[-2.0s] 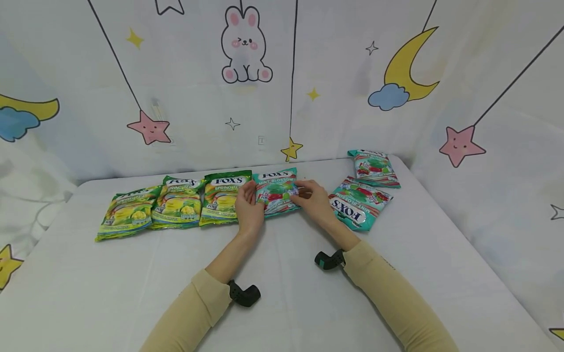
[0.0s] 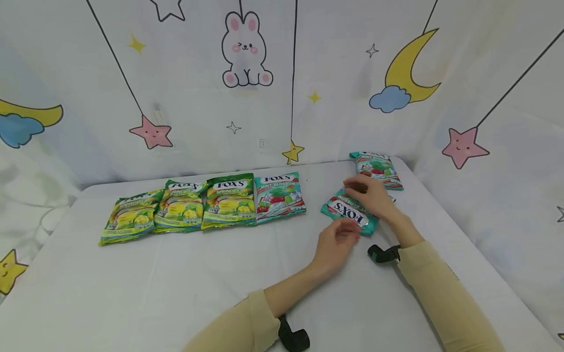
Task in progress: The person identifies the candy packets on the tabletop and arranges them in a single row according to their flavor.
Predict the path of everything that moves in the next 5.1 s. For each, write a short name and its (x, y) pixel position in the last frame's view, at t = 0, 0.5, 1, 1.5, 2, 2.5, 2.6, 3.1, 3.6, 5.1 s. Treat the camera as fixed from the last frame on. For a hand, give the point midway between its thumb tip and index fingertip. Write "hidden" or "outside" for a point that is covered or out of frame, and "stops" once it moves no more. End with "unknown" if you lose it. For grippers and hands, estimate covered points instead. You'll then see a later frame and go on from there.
teal Fox's candy packet: (356, 206) (355, 206) (354, 207) (349, 204) (346, 201) (345, 200) (344, 200) (340, 199) (337, 196) (326, 193)
left hand: (360, 229) (382, 237) (382, 234) (367, 233) (357, 227) (352, 222) (349, 220) (338, 206) (331, 197) (311, 190)

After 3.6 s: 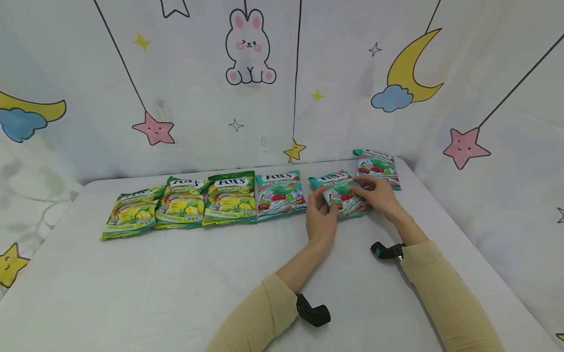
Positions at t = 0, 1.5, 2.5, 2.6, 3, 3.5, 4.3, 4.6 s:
teal Fox's candy packet: (338, 195) (328, 192) stops
left hand: (333, 196) (312, 188) (313, 189) (313, 189) (313, 190) (313, 190) (320, 191) (327, 189)
right hand: (355, 184) (347, 186) (346, 187) (346, 188) (346, 189) (345, 190) (357, 182) (387, 172)

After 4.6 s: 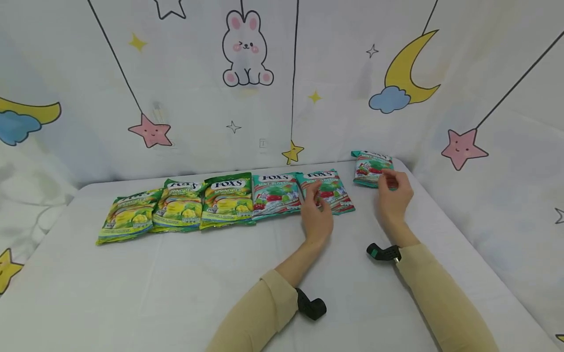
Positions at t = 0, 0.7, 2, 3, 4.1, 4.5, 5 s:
teal Fox's candy packet: (374, 169) (374, 169) (374, 173) (372, 179) (368, 184) (364, 187) (362, 188)
left hand: (325, 191) (358, 176) (362, 175) (362, 176) (355, 182) (353, 185) (351, 188)
right hand: (386, 173) (406, 171) (396, 175) (395, 176) (391, 182) (388, 186) (386, 187)

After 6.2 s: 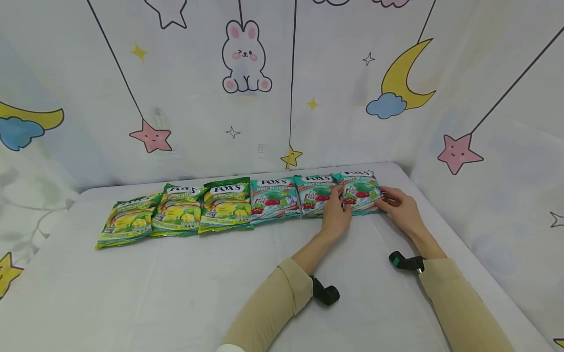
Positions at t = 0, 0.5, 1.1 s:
left hand: (349, 195) (348, 194) (330, 201)

